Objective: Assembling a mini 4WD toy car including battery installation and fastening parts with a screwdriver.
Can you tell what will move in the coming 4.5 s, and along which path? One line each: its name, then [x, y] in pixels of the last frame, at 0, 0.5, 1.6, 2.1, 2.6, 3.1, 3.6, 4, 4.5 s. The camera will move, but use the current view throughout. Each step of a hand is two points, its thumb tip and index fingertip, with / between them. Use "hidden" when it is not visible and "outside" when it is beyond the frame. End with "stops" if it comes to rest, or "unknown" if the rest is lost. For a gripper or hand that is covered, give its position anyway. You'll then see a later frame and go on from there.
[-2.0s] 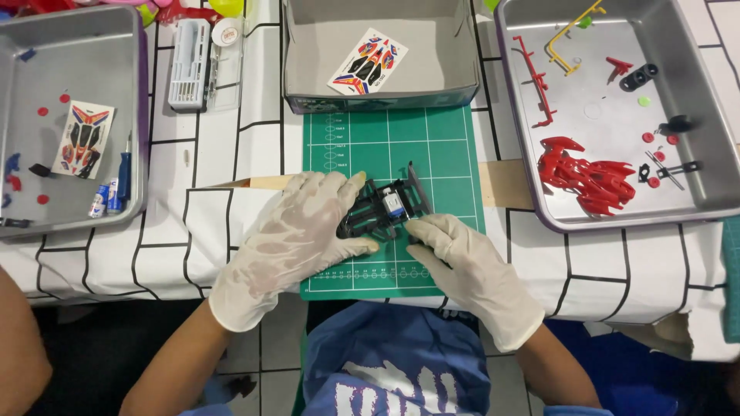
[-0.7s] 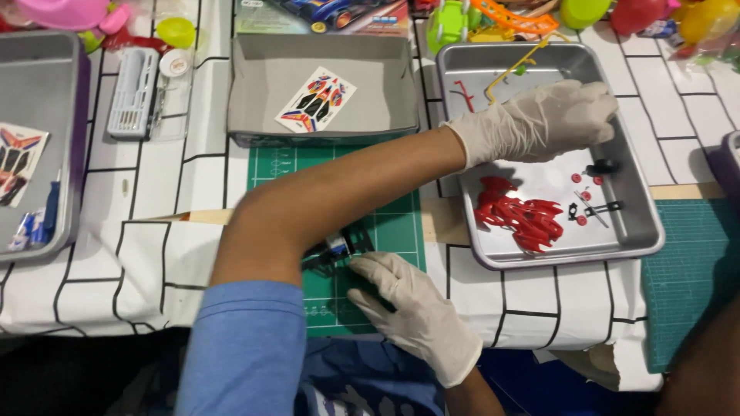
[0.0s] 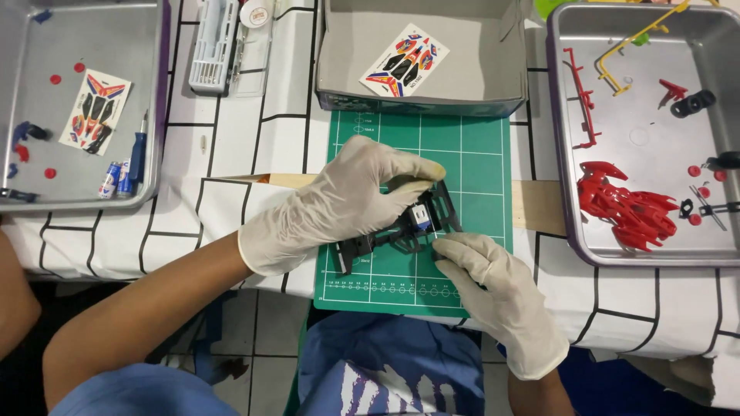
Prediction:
left hand: [430, 185]/[444, 174] [427, 191]/[432, 186] [415, 193]/[416, 198] [413, 196]/[415, 197] [416, 198]/[418, 197] [417, 199]/[416, 197] [405, 196]/[402, 203] [397, 205]/[403, 205] [398, 193]/[400, 203]
right hand: [442, 267]/[437, 247] [445, 269]/[436, 251] [444, 265]/[439, 244] [445, 268]/[440, 244] [447, 265]/[438, 243] [449, 269]/[444, 247] [446, 267]/[454, 243] [449, 252]/[454, 245] [443, 255]/[445, 251]

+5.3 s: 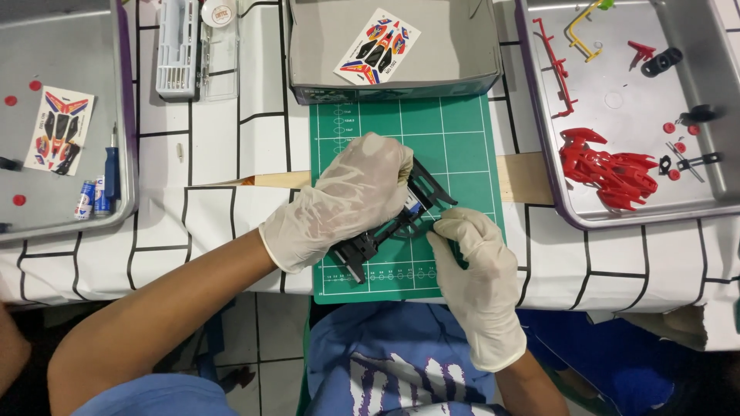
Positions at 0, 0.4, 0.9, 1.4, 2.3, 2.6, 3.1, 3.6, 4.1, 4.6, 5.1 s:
black toy car chassis with motor: [387, 225] [390, 229] [393, 228] [402, 226] [395, 229] [401, 224] [401, 223] [401, 214] [400, 194] [403, 199] [401, 200]
small green gear: hidden hidden [399, 182] [392, 183] [421, 213] [423, 212] [427, 211] [431, 203] [431, 186] stops
black wheel with metal axle: [441, 224] [446, 220] [442, 216] [444, 207] [427, 255] [428, 251] [422, 251] [423, 243] [414, 228] stops
black wheel: [701, 113] [701, 113] [701, 113] [701, 113] [701, 113] [701, 113] [701, 113] [698, 115] [698, 85] [442, 167] [438, 174]
left hand: [421, 188]/[397, 188] [409, 179]/[390, 189] [382, 186]/[397, 181] [387, 186]/[373, 199] [389, 258]/[413, 188] [420, 267]/[404, 193] [425, 276]/[404, 193] [425, 259]/[415, 185] [412, 236]/[416, 169] [425, 233]/[423, 177] [419, 235]/[421, 179]
right hand: [430, 236]/[438, 233] [438, 229]/[444, 224] [441, 228]/[448, 221] [444, 221]/[442, 201] [428, 272]/[442, 190] [423, 263]/[431, 201] [421, 264]/[435, 197] [733, 120]/[720, 102] [681, 99]/[702, 64] [444, 169]/[438, 159] [442, 173]/[437, 165]

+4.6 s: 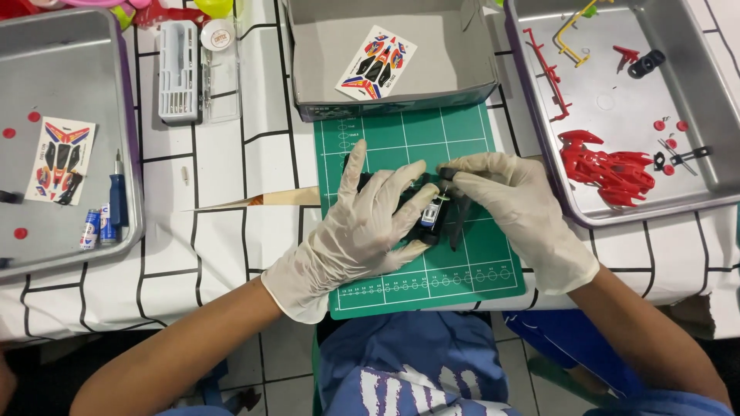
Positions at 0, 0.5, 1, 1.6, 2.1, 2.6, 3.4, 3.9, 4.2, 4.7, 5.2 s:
black toy car chassis with motor: [412, 208] [410, 209] [406, 205] [403, 200] [405, 204] [396, 195] [397, 192] [393, 197] stops
small green gear: [441, 198] [439, 196] [432, 193] [428, 182] [429, 188] [418, 182] hidden hidden hidden hidden hidden
black wheel with metal axle: [428, 239] [428, 238] [427, 233] [428, 231] [428, 234] [423, 221] hidden hidden [377, 235] stops
black wheel: [447, 174] [444, 180] [437, 177] [431, 170] [428, 175] [416, 170] [433, 210] hidden hidden hidden hidden
black wheel: [638, 69] [638, 69] [638, 69] [638, 69] [638, 69] [638, 69] [638, 69] [638, 69] [640, 75] [644, 89] [651, 112]
thin metal axle: [676, 157] [676, 157] [676, 157] [676, 157] [676, 157] [676, 157] hidden hidden outside outside hidden
left hand: [437, 240]/[433, 185] [431, 243]/[431, 187] [432, 235]/[425, 179] [411, 240]/[399, 172] [416, 243]/[400, 183] [405, 236]/[391, 175] [404, 260]/[435, 203] [612, 133]/[615, 120] [633, 52]/[638, 66] [664, 70]/[663, 72] [654, 89]/[649, 83]
right hand: [453, 177]/[445, 167] [450, 181]/[445, 172] [441, 208]/[433, 169] [426, 242]/[430, 152] [417, 228]/[416, 181] [440, 268]/[456, 137] [718, 158]/[688, 151] [720, 163]/[704, 150] outside outside/[726, 164] [631, 172]/[617, 163]

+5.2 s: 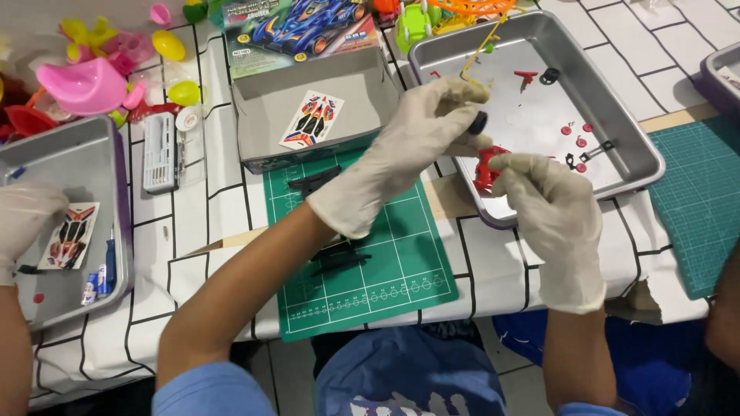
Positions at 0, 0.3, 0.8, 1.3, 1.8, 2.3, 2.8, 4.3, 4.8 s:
black wheel: [476, 122] [285, 232] [291, 354] [332, 408] outside outside outside hidden [478, 301]
thin metal axle: hidden hidden hidden outside outside [353, 415] [355, 395] hidden [446, 300]
left hand: [478, 105]/[485, 100] [270, 228]/[298, 216] [277, 357]/[294, 340] outside/[346, 385] outside/[347, 401] outside/[345, 406] outside/[336, 393] [388, 404]/[382, 396] [378, 237]/[305, 194]
right hand: [505, 171]/[493, 166] [432, 292]/[414, 287] [378, 374]/[376, 377] [360, 414]/[356, 415] [374, 415]/[376, 410] [397, 402]/[374, 393] [386, 370]/[380, 372] [392, 372]/[393, 348] [453, 303]/[474, 290]

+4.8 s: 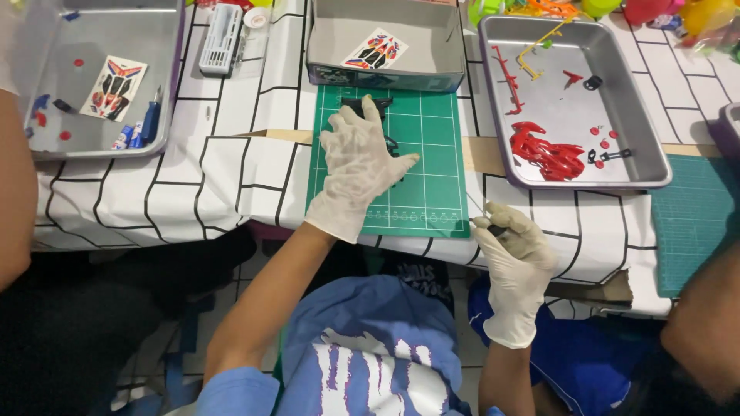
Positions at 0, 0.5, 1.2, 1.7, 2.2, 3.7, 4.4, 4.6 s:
black toy car chassis with motor: [372, 136] [363, 160] [370, 162] [368, 164] [367, 164] [405, 221] [375, 159] [383, 159]
black wheel: [496, 229] [455, 204] [438, 188] [437, 190] [435, 189] [446, 226] [404, 183] hidden
thin metal axle: [478, 208] [428, 189] [413, 171] [412, 172] [409, 173] hidden hidden hidden
left hand: [415, 162]/[364, 102] [374, 196]/[370, 131] [383, 207]/[376, 136] [378, 210]/[373, 138] [379, 208]/[374, 143] [401, 237]/[391, 237] [355, 203]/[361, 175] [396, 200]/[385, 144]
right hand: [472, 227]/[495, 219] [443, 209]/[457, 190] [427, 193]/[438, 175] [425, 195]/[436, 177] [422, 194]/[433, 177] [436, 230]/[447, 226] [397, 199]/[402, 177] [401, 202]/[399, 184]

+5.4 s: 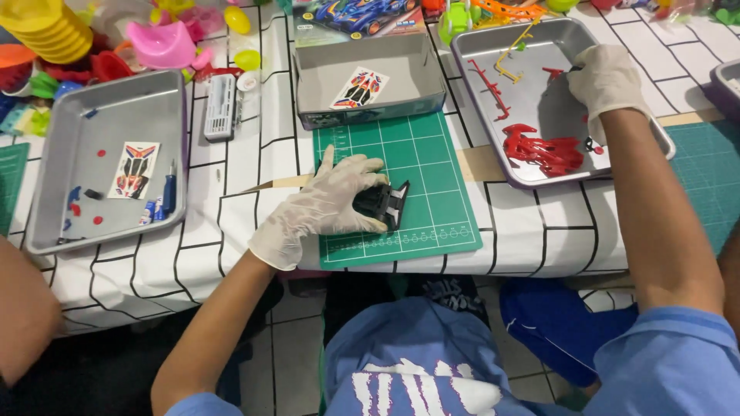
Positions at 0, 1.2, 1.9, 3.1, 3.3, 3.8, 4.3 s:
black toy car chassis with motor: [370, 201] [376, 197] [374, 198] [375, 198] [376, 197] [372, 192] [362, 185]
black wheel: [577, 68] [402, 161] [396, 167] [397, 167] [396, 168] [388, 166] [382, 163]
left hand: [382, 236]/[388, 184] [397, 226]/[391, 177] [396, 222]/[391, 175] [392, 225]/[391, 175] [390, 226]/[390, 175] [391, 220]/[385, 159] [353, 221]/[342, 157]
right hand: [577, 76]/[572, 66] [403, 162]/[399, 154] [400, 167]/[401, 162] [401, 172]/[398, 162] [401, 171]/[398, 162] [383, 227]/[387, 154] [378, 197]/[387, 136]

